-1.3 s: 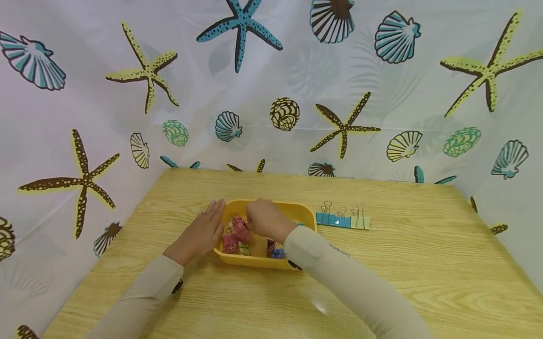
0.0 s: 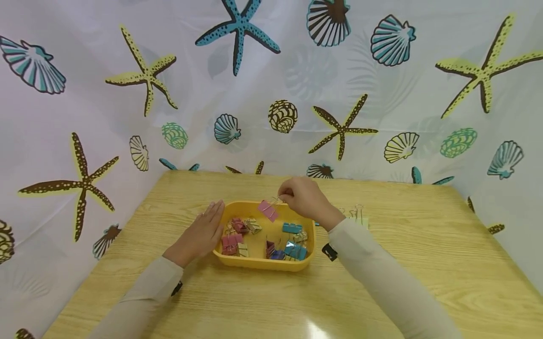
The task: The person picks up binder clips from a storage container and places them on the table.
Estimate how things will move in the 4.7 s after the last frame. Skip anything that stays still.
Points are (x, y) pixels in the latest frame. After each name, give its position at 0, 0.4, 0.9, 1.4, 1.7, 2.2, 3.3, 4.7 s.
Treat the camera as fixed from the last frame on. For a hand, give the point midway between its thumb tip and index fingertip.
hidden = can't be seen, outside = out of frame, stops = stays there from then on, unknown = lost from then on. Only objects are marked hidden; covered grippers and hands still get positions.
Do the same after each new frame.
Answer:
pink binder clip: (268, 210) (287, 207) (316, 204) (362, 209) (380, 217) (380, 226) stops
right hand: (280, 196) (296, 192) (322, 188) (365, 194) (378, 202) (376, 210) (373, 209) (356, 194)

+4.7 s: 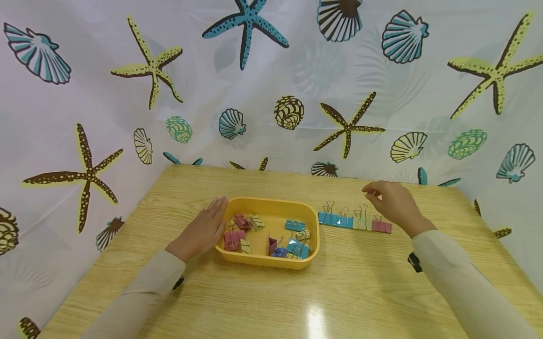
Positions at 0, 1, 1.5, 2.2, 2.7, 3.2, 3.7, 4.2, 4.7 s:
pale yellow binder clip: (245, 246) (245, 246) (245, 246) hidden hidden (246, 248) (252, 240) (258, 220) (303, 196)
right hand: (361, 194) (266, 220) (242, 235) (242, 240) (247, 242) (252, 239) (252, 230) (263, 208) (307, 185)

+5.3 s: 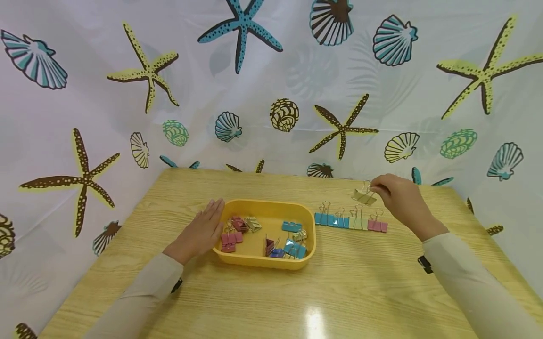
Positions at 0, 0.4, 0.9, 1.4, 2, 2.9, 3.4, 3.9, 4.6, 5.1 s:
pale yellow binder clip: (364, 197) (402, 212) (402, 228) (398, 228) stops
right hand: (367, 188) (400, 201) (397, 212) (393, 212) (392, 212) (394, 208) (379, 196) (313, 179) (248, 196) (238, 215)

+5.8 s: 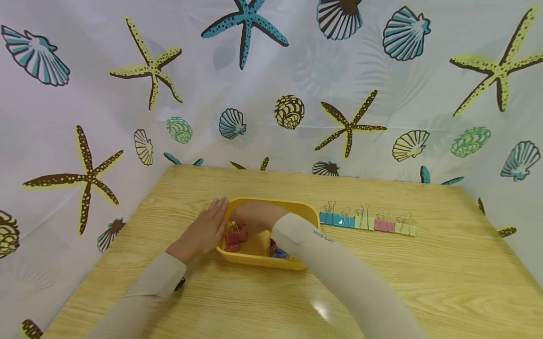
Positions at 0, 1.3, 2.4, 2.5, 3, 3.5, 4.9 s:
pink binder clip: (232, 238) (244, 247) (252, 234) (253, 232) (266, 223) (279, 212) (393, 203)
right hand: (240, 224) (243, 228) (250, 215) (251, 213) (264, 203) (280, 194) (392, 188)

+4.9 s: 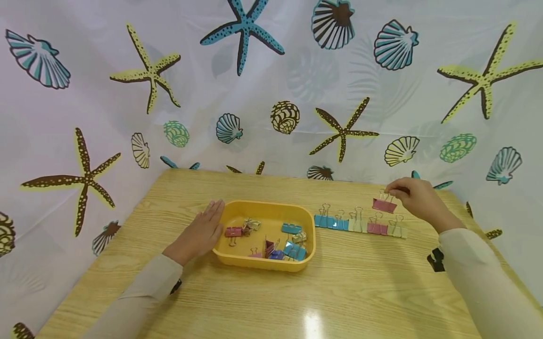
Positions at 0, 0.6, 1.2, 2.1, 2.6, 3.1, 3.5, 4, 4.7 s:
pink binder clip: (384, 205) (422, 231) (419, 235) stops
right hand: (384, 191) (415, 214) (413, 219) (409, 217) (407, 210) (376, 196) (338, 193) (302, 211) (296, 228)

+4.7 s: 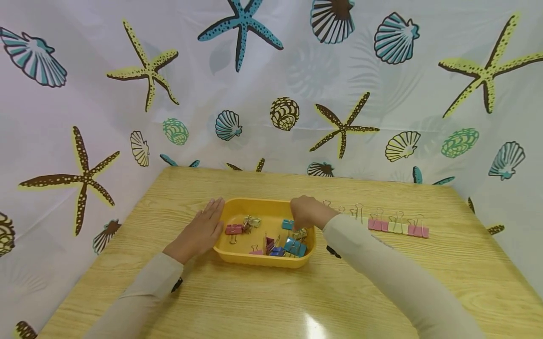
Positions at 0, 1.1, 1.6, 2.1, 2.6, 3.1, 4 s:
teal binder clip: (295, 247) (291, 243) (288, 242) (286, 230) (286, 224) (289, 223) (331, 201)
right hand: (296, 225) (297, 223) (294, 220) (294, 216) (293, 212) (293, 211) (328, 184)

